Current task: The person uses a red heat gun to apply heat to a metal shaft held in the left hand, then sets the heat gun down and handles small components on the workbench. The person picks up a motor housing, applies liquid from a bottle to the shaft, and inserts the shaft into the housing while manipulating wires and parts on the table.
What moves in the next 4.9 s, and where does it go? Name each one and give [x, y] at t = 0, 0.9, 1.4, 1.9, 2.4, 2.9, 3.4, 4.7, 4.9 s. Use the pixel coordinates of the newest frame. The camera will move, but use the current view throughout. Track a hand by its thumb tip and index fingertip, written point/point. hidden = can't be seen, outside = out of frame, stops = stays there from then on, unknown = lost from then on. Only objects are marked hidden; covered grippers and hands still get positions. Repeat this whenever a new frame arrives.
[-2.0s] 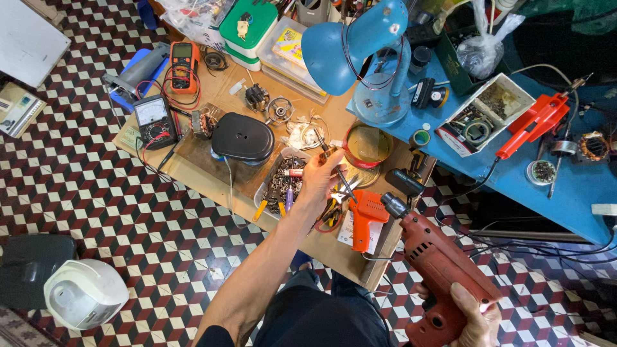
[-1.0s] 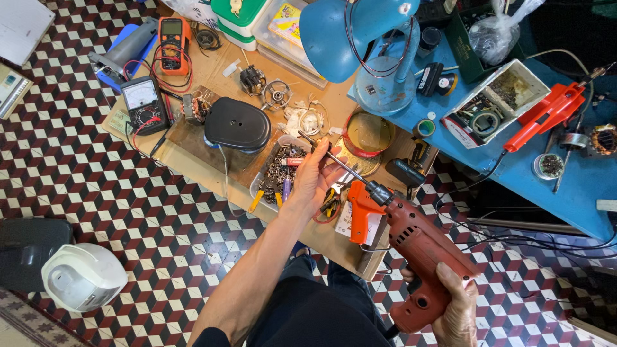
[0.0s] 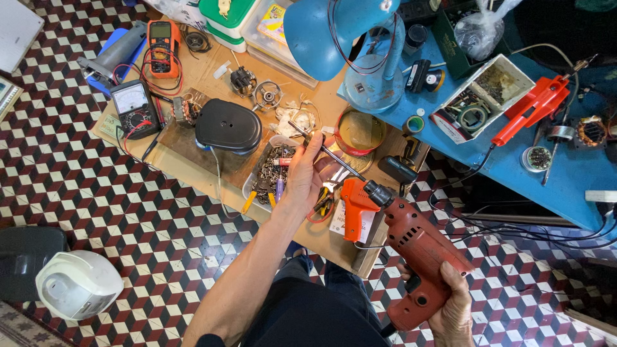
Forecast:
red electric drill: [424, 251] [420, 251] [410, 245] [403, 215] [386, 197] [370, 196] [354, 186] [440, 269] [440, 291]
metal rotor shaft: [311, 140] [304, 139] [267, 140] [254, 117] [277, 100] [271, 91] [259, 76] outside outside
left hand: [317, 136]/[321, 137] [285, 124]/[306, 128] [235, 123]/[266, 120] [218, 109]/[253, 99] [244, 90]/[280, 90] [239, 79]/[275, 81] [237, 65]/[272, 63] unknown
right hand: [445, 266]/[425, 249] [443, 268]/[420, 249] [435, 263]/[417, 244] [426, 227]/[407, 211] [408, 208]/[394, 197] [386, 207]/[375, 199] [374, 196]/[362, 185] [454, 255]/[407, 203] [441, 270]/[421, 216]

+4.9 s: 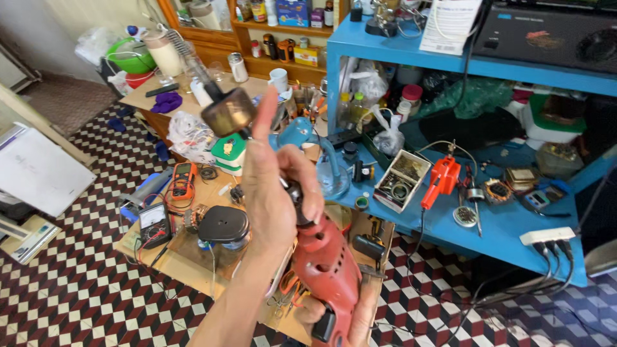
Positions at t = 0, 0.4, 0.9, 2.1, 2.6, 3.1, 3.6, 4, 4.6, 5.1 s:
red electric drill: [326, 270] [304, 278] [300, 285] [326, 261] [353, 278] [340, 269] [311, 274] [290, 273] [244, 292] [188, 297]
metal rotor shaft: [229, 113] [146, 155] [156, 161] [244, 133] [296, 154] [271, 153] [231, 164] [196, 166] [124, 210] [63, 261]
left hand: [252, 150]/[271, 96] [177, 177]/[194, 124] [192, 179]/[211, 133] [294, 158]/[298, 128] [332, 173]/[352, 156] [310, 167]/[326, 152] [310, 208]/[295, 172] [284, 209]/[266, 172] [225, 229]/[206, 201] [147, 251]/[136, 235]
right hand: [360, 292]/[353, 264] [352, 274]/[306, 258] [319, 268]/[280, 266] [355, 267]/[318, 263] [371, 280]/[329, 280] [362, 275]/[327, 269] [335, 275]/[297, 277] [316, 272]/[278, 275] [279, 287]/[239, 299] [222, 285]/[208, 300]

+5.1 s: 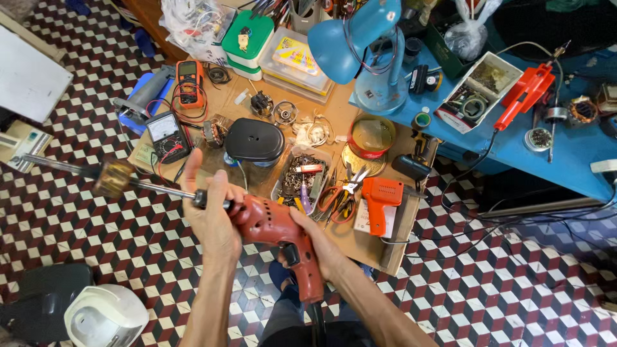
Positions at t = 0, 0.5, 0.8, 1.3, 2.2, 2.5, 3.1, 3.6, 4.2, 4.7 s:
red electric drill: [275, 227] [355, 218] [369, 196] [362, 181] [356, 180] [345, 173] stops
metal rotor shaft: [115, 177] [256, 199] [276, 192] [280, 185] [281, 164] [265, 164] [272, 160] stops
black oval lid: [254, 140] [254, 140] [254, 140] [254, 140] [254, 140] [270, 142] [282, 120] [320, 69] [315, 74] [315, 74]
round metal can: hidden hidden hidden hidden hidden hidden hidden [272, 142] [273, 148] [276, 155]
left hand: [222, 176]/[201, 154] [308, 201]/[309, 193] [329, 191]/[327, 182] [330, 190]/[327, 188] [282, 177]/[288, 159] [259, 165]/[282, 118] [262, 140]/[286, 94] [307, 88]/[324, 41] [258, 142]/[261, 133] [271, 146]/[273, 137]
right hand: [297, 211]/[277, 222] [377, 203]/[378, 214] [383, 183]/[394, 189] [376, 171]/[393, 175] [389, 177]/[406, 182] [326, 181]/[350, 181] [315, 181]/[340, 186] [314, 174]/[338, 177] [269, 160]/[273, 161] [275, 160]/[280, 158]

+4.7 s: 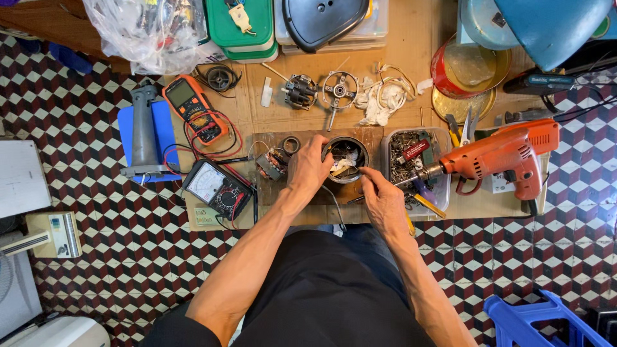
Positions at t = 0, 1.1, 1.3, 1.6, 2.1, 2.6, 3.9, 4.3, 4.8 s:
round metal can: [345, 160] [345, 160] [345, 160] [345, 157] [356, 144] [354, 156] [349, 155] stops
larger gray sandpaper piece: hidden hidden hidden hidden hidden [357, 162] hidden [368, 171] [362, 169]
left hand: [333, 154]/[326, 141] [340, 172]/[339, 172] [340, 163]/[334, 168] [343, 157]/[337, 160] [349, 142]/[346, 142] [351, 152]/[346, 161] [345, 162]/[343, 165] [338, 157]/[340, 152] [334, 155]/[332, 158]
right hand: [364, 179]/[362, 167] [371, 191]/[374, 178] [365, 186]/[368, 174] [358, 156]/[360, 159] [374, 135]/[372, 153] [372, 148]/[376, 144] [364, 174]/[362, 173] [377, 178]/[376, 178] [376, 180]/[376, 179]

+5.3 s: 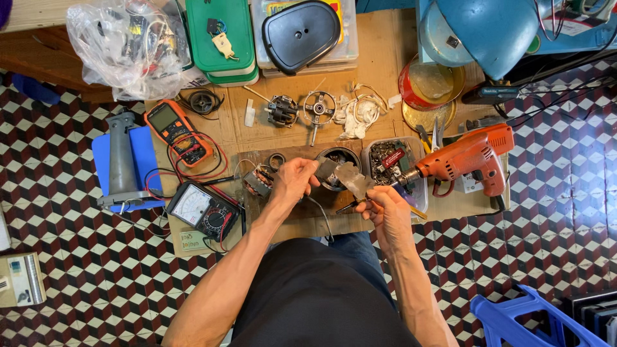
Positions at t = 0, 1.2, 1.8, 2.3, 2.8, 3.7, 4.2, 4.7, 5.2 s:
red electric drill: [462, 158] [462, 158] [462, 158] [462, 158] [462, 158] [462, 158] [455, 157] [451, 158] [482, 167]
metal rotor shaft: [360, 202] [360, 202] [360, 202] [360, 202] [360, 202] [360, 202] [345, 194] [345, 192] [348, 201]
larger gray sandpaper piece: [353, 180] [380, 177] [378, 176] [379, 175] [353, 176] [324, 233] [346, 207] [358, 205] [375, 223]
small dark sandpaper piece: [326, 170] [334, 174] [335, 168] [345, 174] [346, 177] [347, 183] stops
left hand: [316, 163]/[318, 168] [328, 169]/[326, 165] [333, 166]/[327, 164] [342, 169]/[346, 159] [353, 174]/[358, 182] [328, 246]/[333, 236] [347, 212]/[344, 207] [348, 195]/[350, 196] [363, 214]/[361, 208]
right hand: [373, 191]/[371, 192] [397, 192]/[397, 194] [398, 193]/[396, 193] [395, 195]/[395, 194] [362, 209]/[364, 200] [351, 237]/[346, 229] [486, 169]/[494, 149] [471, 164]/[471, 147] [522, 158]/[481, 156]

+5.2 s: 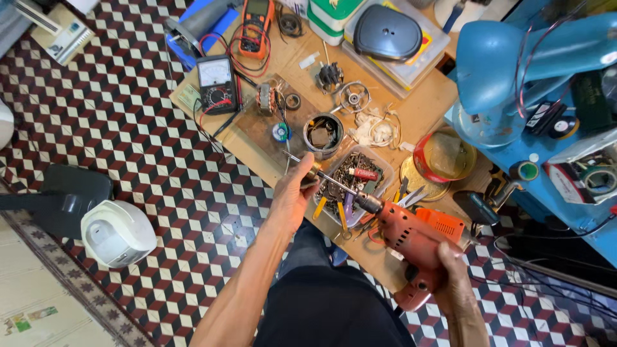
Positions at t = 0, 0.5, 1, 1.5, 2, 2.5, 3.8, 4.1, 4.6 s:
red electric drill: [416, 243] [437, 239] [439, 248] [440, 257] [439, 258] [437, 262] [433, 260] stops
metal rotor shaft: [310, 170] [355, 118] [354, 119] [352, 132] [350, 136] [346, 139] [339, 137] stops
larger gray sandpaper piece: [308, 179] [337, 129] [343, 131] [360, 142] [358, 148] [354, 149] [346, 136] stops
left hand: [307, 159]/[311, 164] [320, 137]/[343, 131] [349, 132]/[360, 127] [363, 120]/[370, 127] [367, 131]/[376, 138] [359, 129]/[365, 135] [319, 121]/[346, 138] stops
right hand: [446, 249]/[424, 235] [475, 255]/[447, 231] [473, 268]/[451, 242] [482, 293]/[453, 255] [474, 287]/[451, 259] [471, 289]/[452, 261] [467, 285]/[442, 258] [467, 285]/[441, 258] [463, 283]/[437, 257]

